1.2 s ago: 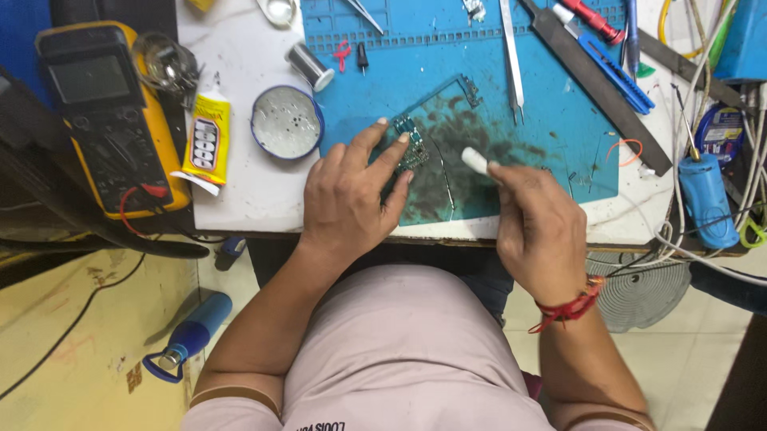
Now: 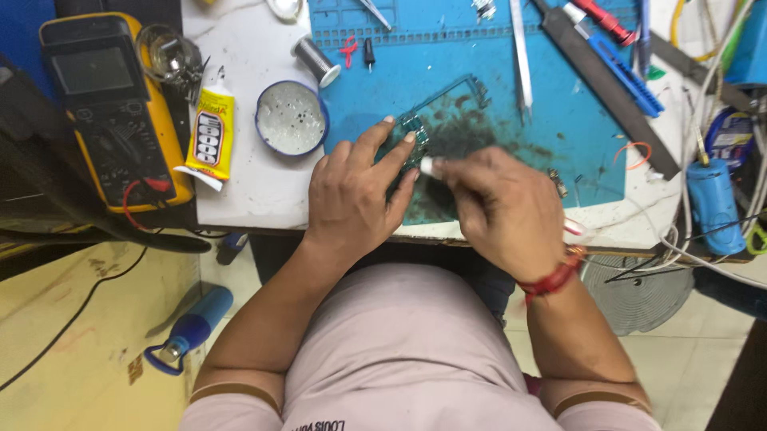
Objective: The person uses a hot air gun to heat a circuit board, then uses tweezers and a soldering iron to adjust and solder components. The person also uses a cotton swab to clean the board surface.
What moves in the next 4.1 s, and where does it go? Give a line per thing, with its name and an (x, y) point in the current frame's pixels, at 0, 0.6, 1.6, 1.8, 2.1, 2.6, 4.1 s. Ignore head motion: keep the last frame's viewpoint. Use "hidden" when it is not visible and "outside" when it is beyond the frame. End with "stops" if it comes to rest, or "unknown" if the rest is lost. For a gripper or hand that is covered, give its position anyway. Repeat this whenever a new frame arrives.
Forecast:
white and pink toothbrush: (502, 196) (498, 185) (499, 177) (502, 180) (500, 182) (511, 183) (506, 188)

